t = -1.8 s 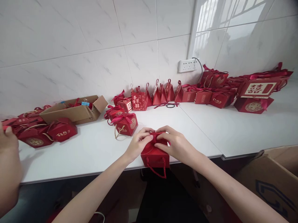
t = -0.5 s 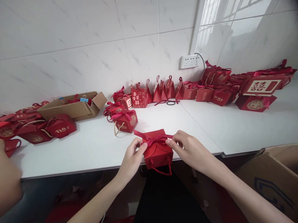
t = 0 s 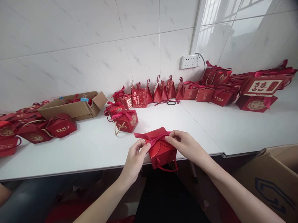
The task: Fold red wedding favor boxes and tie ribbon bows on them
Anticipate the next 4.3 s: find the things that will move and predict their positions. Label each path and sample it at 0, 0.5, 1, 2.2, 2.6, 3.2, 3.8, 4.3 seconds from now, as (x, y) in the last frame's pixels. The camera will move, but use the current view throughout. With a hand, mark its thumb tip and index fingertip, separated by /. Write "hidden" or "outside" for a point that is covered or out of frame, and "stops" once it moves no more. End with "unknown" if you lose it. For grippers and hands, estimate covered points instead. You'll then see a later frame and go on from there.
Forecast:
red hexagonal favor box with ribbon bow: (160, 147) (161, 147) (161, 147) (157, 135) (158, 134) (159, 137) stops
left hand: (150, 142)/(146, 151) (149, 142)/(143, 150) (150, 142)/(144, 149) (144, 126)/(143, 128) (148, 135)/(148, 137) (145, 136)/(142, 142) (141, 157)/(137, 164) (154, 122)/(149, 129)
right hand: (164, 135)/(170, 143) (171, 135)/(177, 144) (172, 135)/(176, 143) (175, 129)/(178, 142) (170, 133)/(174, 145) (167, 145)/(171, 156) (169, 122)/(169, 120) (168, 129)/(173, 139)

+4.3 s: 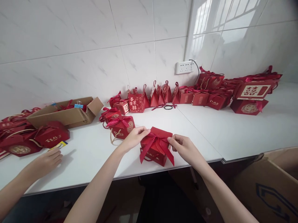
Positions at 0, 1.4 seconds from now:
red hexagonal favor box with ribbon bow: (156, 146) (164, 153)
small yellow and blue candy packet: (60, 146) (98, 141)
left hand: (152, 129)/(147, 137) (95, 140)/(100, 141)
right hand: (166, 136)/(172, 147) (186, 141)/(191, 153)

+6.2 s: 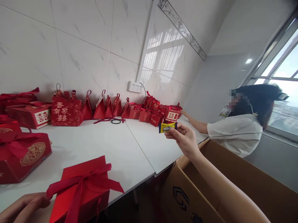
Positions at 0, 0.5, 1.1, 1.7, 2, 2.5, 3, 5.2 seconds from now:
red hexagonal favor box with ribbon bow: (83, 191) (83, 191) (83, 191) (83, 191) (83, 191) (83, 191) (83, 191) (77, 199)
small yellow and blue candy packet: (168, 127) (164, 155) (134, 168) (153, 203) (157, 199) (156, 194) (110, 219) hidden
right hand: (170, 128)/(173, 129) (180, 160)/(173, 167) (159, 174)/(148, 177) (163, 171)/(166, 184) (161, 173)/(165, 185) (160, 174)/(165, 187) (123, 189)/(135, 203) unknown

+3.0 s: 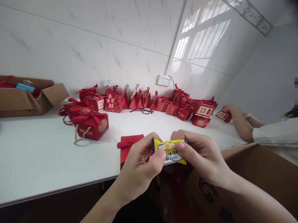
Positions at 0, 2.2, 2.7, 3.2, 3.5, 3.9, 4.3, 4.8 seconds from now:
red hexagonal favor box with ribbon bow: (129, 147) (130, 155) (132, 155) (133, 155) (134, 154) (136, 154) stops
small yellow and blue candy packet: (170, 152) hidden (207, 140) (207, 140) hidden hidden hidden hidden
left hand: (167, 147)/(160, 157) (114, 144)/(118, 137) (119, 147)/(121, 138) (128, 168)/(122, 138) (119, 142)/(115, 155) (124, 143)/(116, 156) (123, 143)/(117, 157) (126, 143)/(121, 153)

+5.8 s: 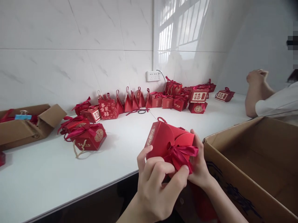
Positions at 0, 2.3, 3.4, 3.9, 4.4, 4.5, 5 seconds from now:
red hexagonal favor box with ribbon bow: (171, 147) (235, 149) (238, 156) hidden hidden hidden hidden
left hand: (178, 166)/(186, 166) (201, 132)/(201, 136) (208, 158)/(215, 156) (205, 160)/(213, 158) (205, 161)/(219, 154) (207, 163)/(221, 150) (176, 155)/(182, 148)
right hand: (171, 165)/(195, 130) (244, 168)/(297, 136) (236, 161)/(253, 157) unknown

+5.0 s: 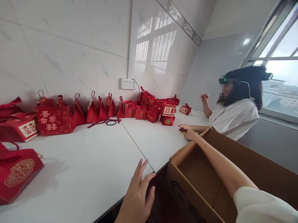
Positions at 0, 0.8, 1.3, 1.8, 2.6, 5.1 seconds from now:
left hand: (150, 187)/(157, 176) (93, 193)/(100, 191) outside unknown
right hand: (182, 134)/(182, 131) (108, 203)/(95, 196) unknown

